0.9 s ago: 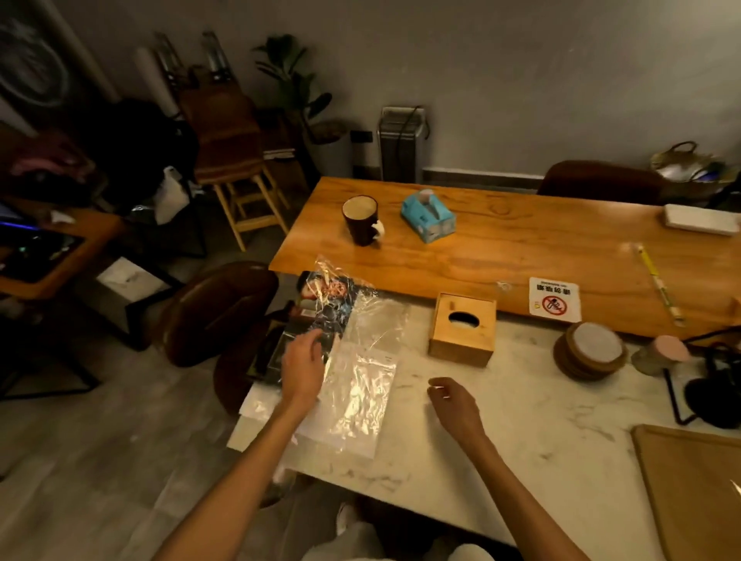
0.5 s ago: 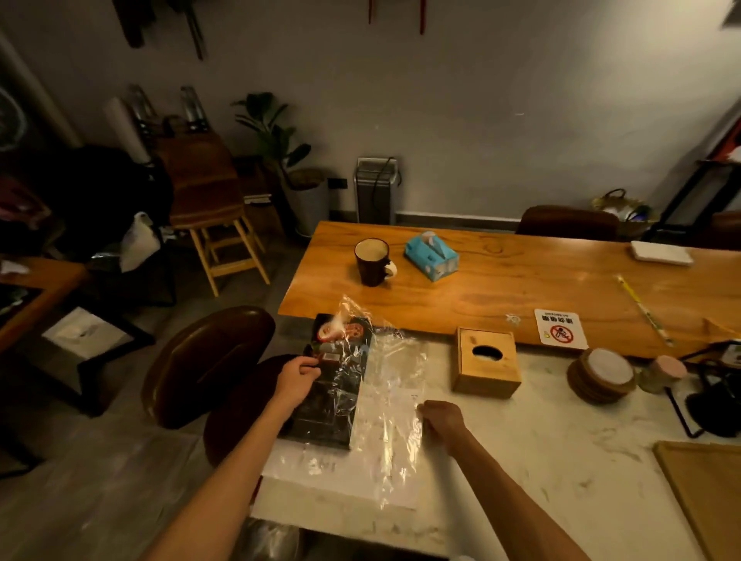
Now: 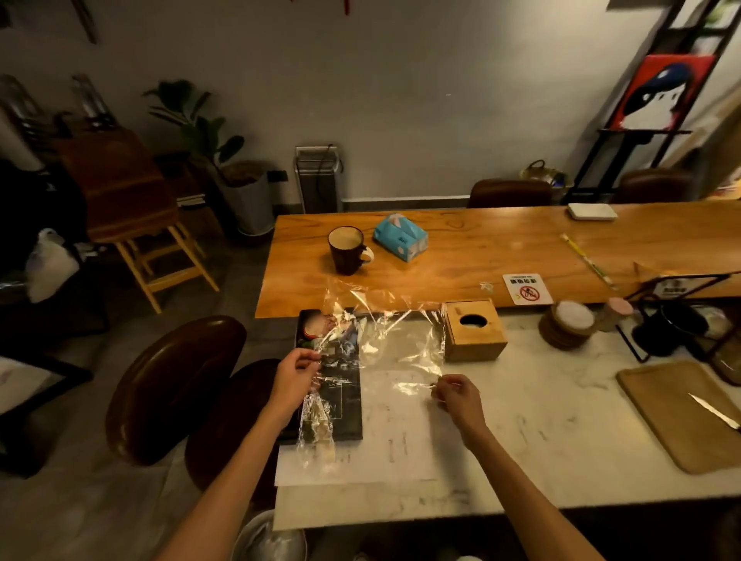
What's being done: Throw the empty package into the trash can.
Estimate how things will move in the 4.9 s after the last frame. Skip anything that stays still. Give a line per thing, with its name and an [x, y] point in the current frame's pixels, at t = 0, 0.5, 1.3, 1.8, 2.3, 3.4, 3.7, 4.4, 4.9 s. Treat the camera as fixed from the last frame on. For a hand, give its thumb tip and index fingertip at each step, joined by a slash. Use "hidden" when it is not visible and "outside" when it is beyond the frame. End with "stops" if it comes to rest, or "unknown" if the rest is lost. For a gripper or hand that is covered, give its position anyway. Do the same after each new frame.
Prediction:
clear plastic bag: [370, 364] [431, 330] [571, 251] [599, 273] [608, 279] [588, 286] [607, 278] [611, 302] [482, 319]
left hand: [315, 366]/[320, 360] [374, 355]/[371, 327] [484, 271]/[492, 266] [479, 249]/[509, 255] [561, 277]/[545, 229] [536, 281]/[535, 262] [540, 271]/[528, 252] [554, 279]/[557, 269] [401, 357]/[440, 339]
right hand: [441, 385]/[440, 383] [498, 362]/[496, 355] [634, 278]/[636, 275] [695, 232]/[657, 214] [624, 247]/[602, 206] [637, 279]/[613, 260] [656, 265]/[624, 263] [637, 286]/[625, 277] [609, 282]/[534, 284]

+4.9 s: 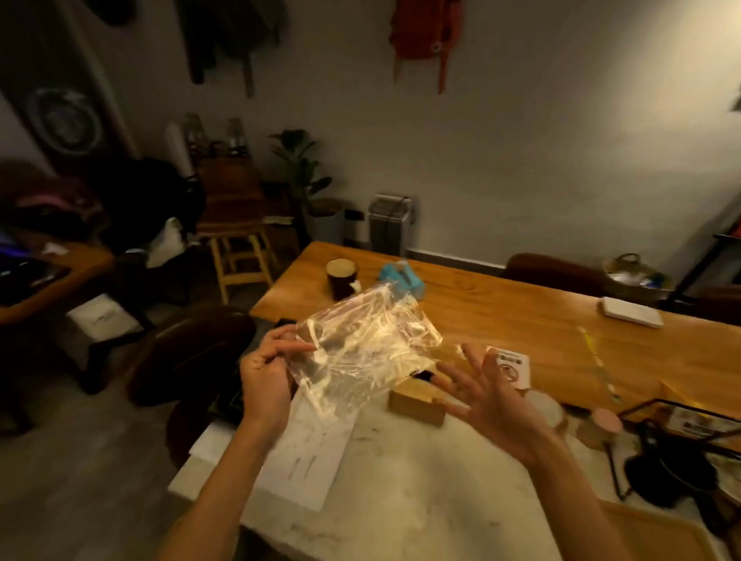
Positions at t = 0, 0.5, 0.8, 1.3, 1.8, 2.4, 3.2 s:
clear plastic bag: [362, 350] [140, 429] outside [60, 513] [190, 542] [208, 547] [166, 533]
left hand: [290, 361]/[312, 352] [59, 512]/[59, 467] outside [18, 532]/[36, 513] [177, 557]/[178, 545] [205, 555]/[198, 540] [153, 539]/[157, 518]
right hand: [481, 350]/[448, 343] [156, 429]/[185, 377] outside/[20, 453] [100, 496]/[79, 488] [217, 522]/[211, 508] [214, 557]/[225, 534] [179, 529]/[192, 512]

